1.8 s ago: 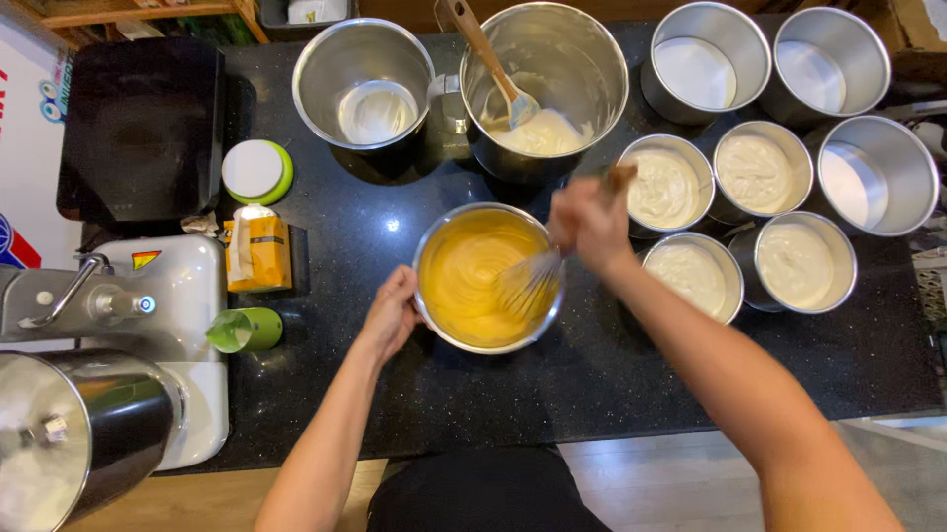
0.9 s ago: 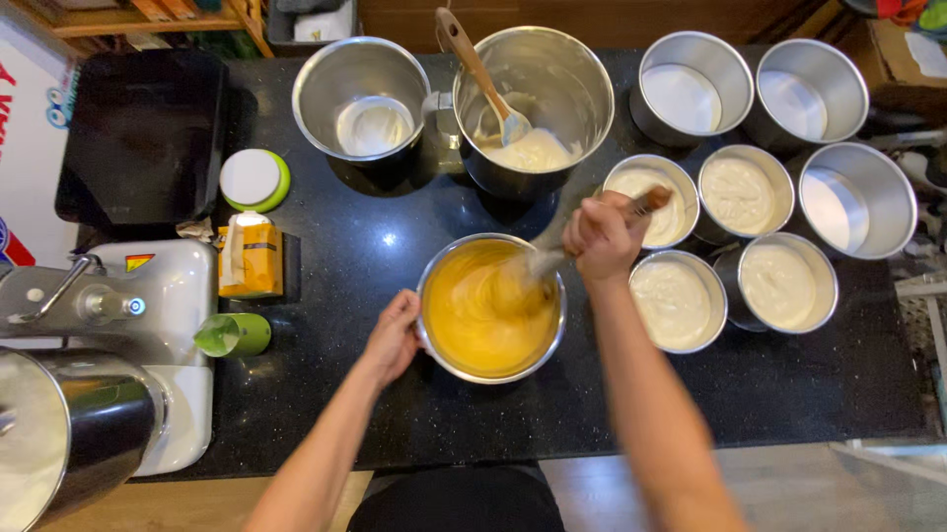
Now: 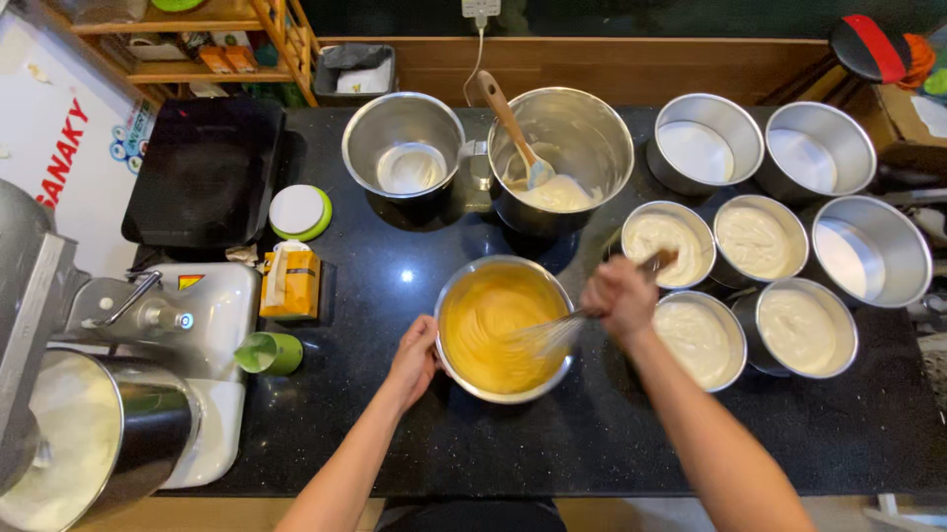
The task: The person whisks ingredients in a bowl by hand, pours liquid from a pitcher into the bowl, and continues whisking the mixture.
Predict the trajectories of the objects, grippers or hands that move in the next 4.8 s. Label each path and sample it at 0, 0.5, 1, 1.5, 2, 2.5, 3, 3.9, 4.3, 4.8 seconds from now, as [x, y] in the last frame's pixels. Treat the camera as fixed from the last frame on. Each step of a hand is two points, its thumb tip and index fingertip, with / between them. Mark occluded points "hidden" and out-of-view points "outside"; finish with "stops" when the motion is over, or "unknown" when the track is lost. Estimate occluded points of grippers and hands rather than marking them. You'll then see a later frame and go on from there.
wire whisk with wood-tipped handle: [580, 315] [554, 268] [532, 312] [564, 272] [539, 311] [555, 277] [523, 321] [508, 330] [511, 311] [496, 331]
steel bowl of yellow batter: [505, 330] [511, 336] [484, 313] [503, 318] [481, 314] [495, 333] [473, 327] [457, 314] [463, 299] [479, 320]
left hand: [439, 323]/[444, 331] [434, 330]/[438, 342] [419, 328]/[425, 338] [429, 326]/[434, 335] [414, 324]/[422, 334] [418, 336]/[424, 347] [406, 331]/[412, 343] [388, 332]/[395, 342] [400, 325]/[408, 334] [411, 327]/[420, 340]
right hand: [600, 266]/[616, 284] [547, 234]/[561, 249] [564, 254]/[578, 276] [597, 235]/[606, 256] [561, 266]/[578, 288] [581, 246]/[594, 268] [558, 271]/[573, 294] [541, 293]/[553, 320] [537, 272]/[554, 295] [482, 306]/[499, 316]

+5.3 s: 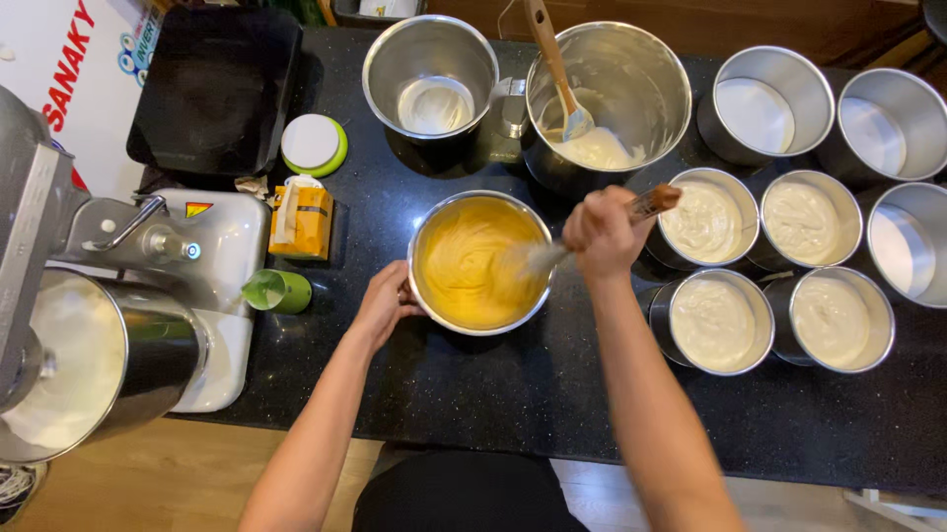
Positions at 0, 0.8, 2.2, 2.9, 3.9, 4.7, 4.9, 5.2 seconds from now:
wire whisk with wood-tipped handle: [571, 244] [559, 242] [575, 266] [565, 273] [570, 240] [747, 260] [709, 275] [571, 297]
steel bowl of yellow batter: [481, 263] [505, 300] [497, 290] [492, 277] [515, 279] stops
left hand: [406, 260]/[425, 269] [426, 289]/[433, 301] [427, 291]/[434, 300] [420, 280]/[428, 293] [436, 288]/[445, 301] [436, 283]/[450, 295] stops
right hand: [590, 206]/[604, 234] [549, 196]/[564, 214] [598, 211]/[618, 233] [599, 214]/[619, 240] [602, 212]/[613, 237] [929, 235]/[882, 296] [834, 254]/[805, 296] [618, 258]/[622, 287]

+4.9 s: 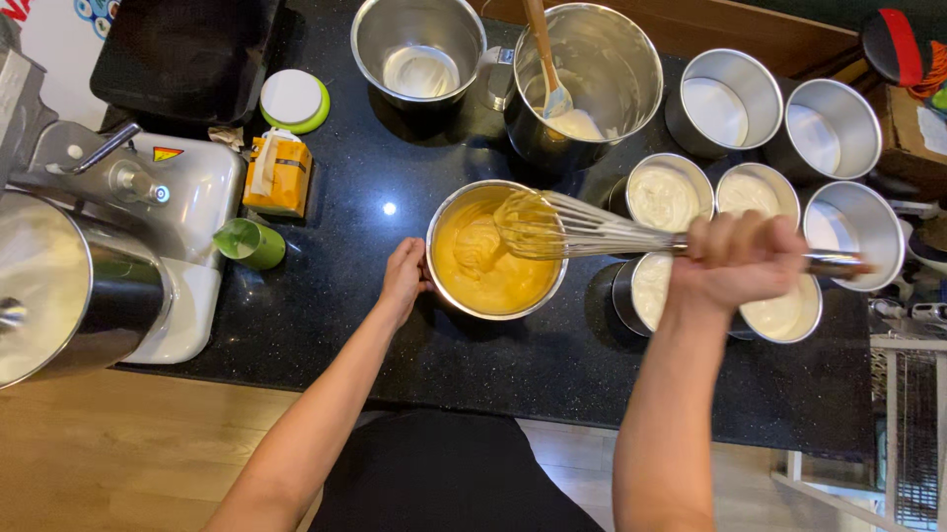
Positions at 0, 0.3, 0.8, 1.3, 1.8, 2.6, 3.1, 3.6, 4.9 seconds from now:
wire whisk with wood-tipped handle: [675, 242] [550, 264] [640, 203] [583, 255] [594, 219] [568, 266] [570, 248] [579, 230] [590, 256]
steel bowl of yellow batter: [496, 251] [493, 251] [504, 252] [508, 254] [509, 257] [500, 260] [488, 255] [505, 263] [502, 272]
left hand: [421, 241]/[430, 254] [425, 248]/[428, 258] [433, 251]/[438, 264] [437, 240]/[442, 251] [437, 259]/[444, 270] [429, 246]/[433, 256] [420, 252]/[425, 258] [430, 254]/[433, 266] [422, 268]/[431, 277]
right hand: [779, 225]/[753, 262] [595, 230]/[597, 257] [684, 169]/[700, 207] [628, 233]/[626, 260] [611, 179]/[636, 214] [601, 223]/[613, 254] [597, 197]/[609, 220] [577, 191]/[589, 211] [626, 212]/[641, 238]

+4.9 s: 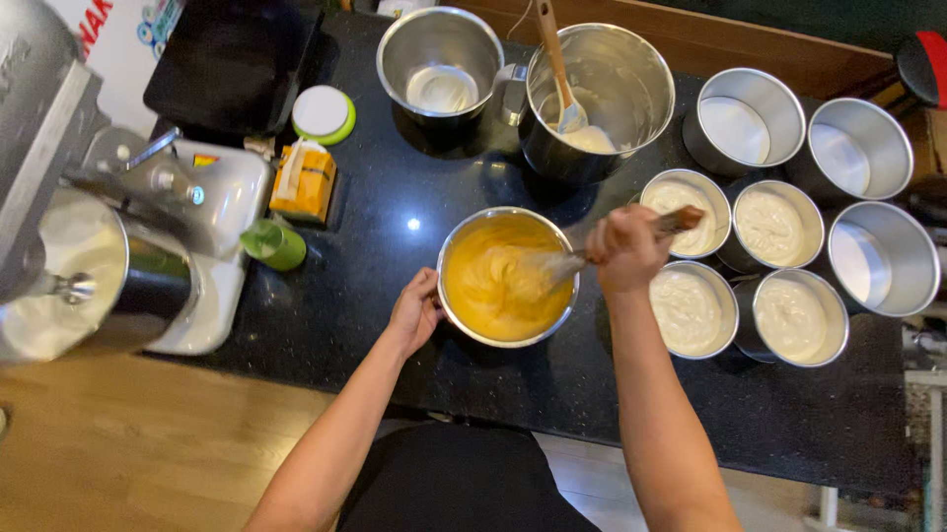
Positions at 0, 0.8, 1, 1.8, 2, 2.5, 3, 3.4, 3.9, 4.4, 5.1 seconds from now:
wire whisk with wood-tipped handle: [586, 256] [629, 280] [576, 299] [565, 296] stops
clear water bottle with gray lid: hidden hidden hidden hidden hidden hidden [244, 465] [220, 418] [283, 320] [300, 303] [418, 380]
left hand: [431, 270]/[439, 279] [360, 314]/[378, 321] [341, 334]/[360, 339] [243, 456]/[259, 453] [242, 494]/[259, 492] [288, 478]/[294, 478] [237, 478]/[219, 487] [197, 434]/[183, 456] [241, 316]/[229, 337] [278, 282]/[259, 310] [300, 366]/[294, 336]
right hand: [624, 215]/[639, 241] [725, 257]/[704, 291] [664, 275]/[638, 297] [356, 380]/[371, 359] [358, 328]/[376, 319] [350, 357]/[366, 355] [269, 457]/[269, 457] [237, 431]/[239, 405] [319, 338]/[334, 280] [308, 351]/[318, 252] [390, 413]/[451, 353]

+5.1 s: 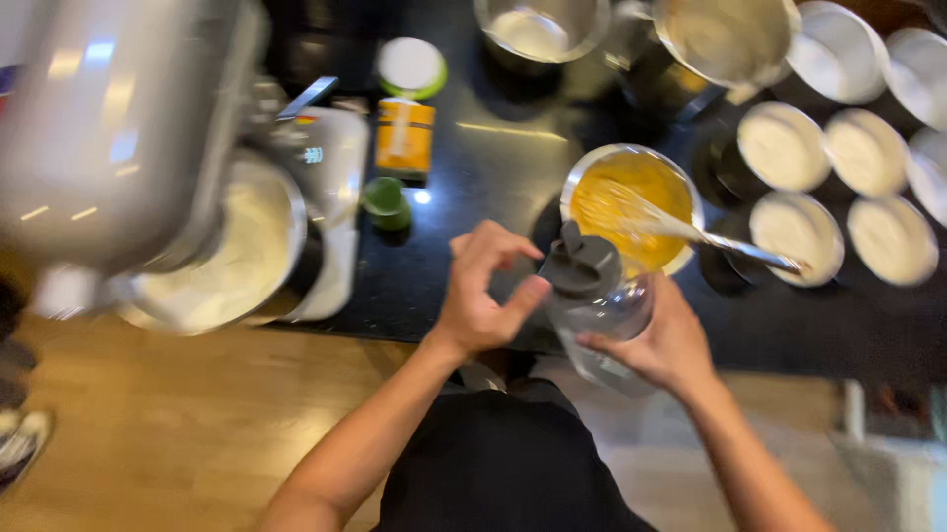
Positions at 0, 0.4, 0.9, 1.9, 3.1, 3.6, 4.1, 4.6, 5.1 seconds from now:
clear water bottle with gray lid: [604, 307] [722, 310] [731, 319] [739, 319] [683, 300] [412, 404] [423, 323] [451, 334] hidden
left hand: [551, 284]/[534, 258] [544, 245]/[540, 248] [591, 227]/[602, 227] [642, 213]/[659, 224] [633, 219]/[662, 210] [291, 476]/[319, 451] [329, 473]/[346, 462] [372, 468]/[383, 461] [373, 392]/[384, 390]
right hand: [581, 340]/[632, 281] [694, 324]/[765, 281] [692, 324]/[758, 269] [699, 326]/[762, 281] [653, 316]/[727, 280] [425, 428]/[429, 368] [399, 317]/[421, 303] [394, 302]/[410, 294] [412, 434]/[415, 421]

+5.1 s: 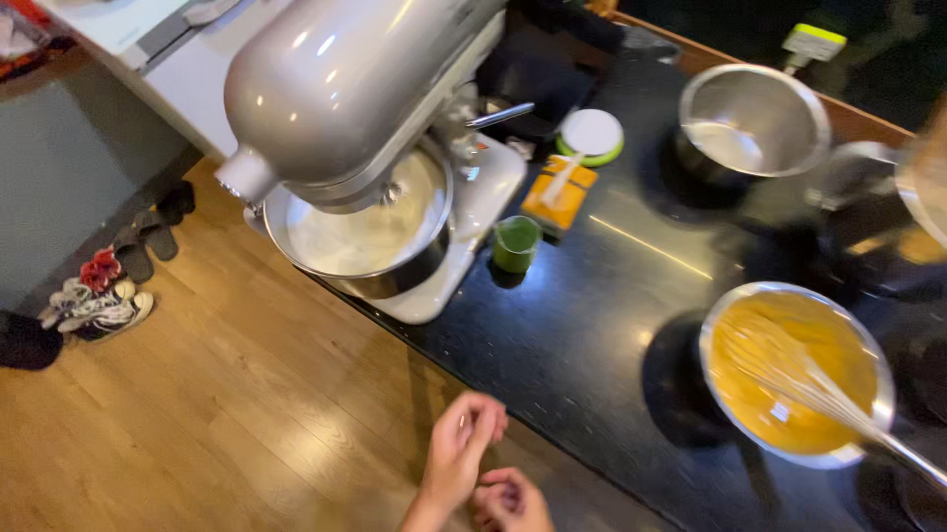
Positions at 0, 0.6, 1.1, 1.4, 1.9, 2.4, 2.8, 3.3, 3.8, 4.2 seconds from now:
wire whisk with wood-tipped handle: [866, 427] [865, 410] [928, 401] outside outside outside [931, 307] [935, 311] [945, 324] [942, 322]
steel bowl of yellow batter: [793, 375] [716, 350] [686, 341] [690, 353] [697, 346] [697, 359] [688, 356] [685, 347] [683, 353] [683, 357]
left hand: [488, 417]/[495, 420] [688, 316]/[685, 334] [667, 307]/[677, 323] [677, 330]/[695, 338] [676, 322]/[683, 331] [679, 321]/[681, 332] [665, 321]/[668, 330] [669, 312]/[669, 324] stops
right hand: [481, 482]/[486, 470] outside/[945, 463] outside outside outside outside outside outside outside outside

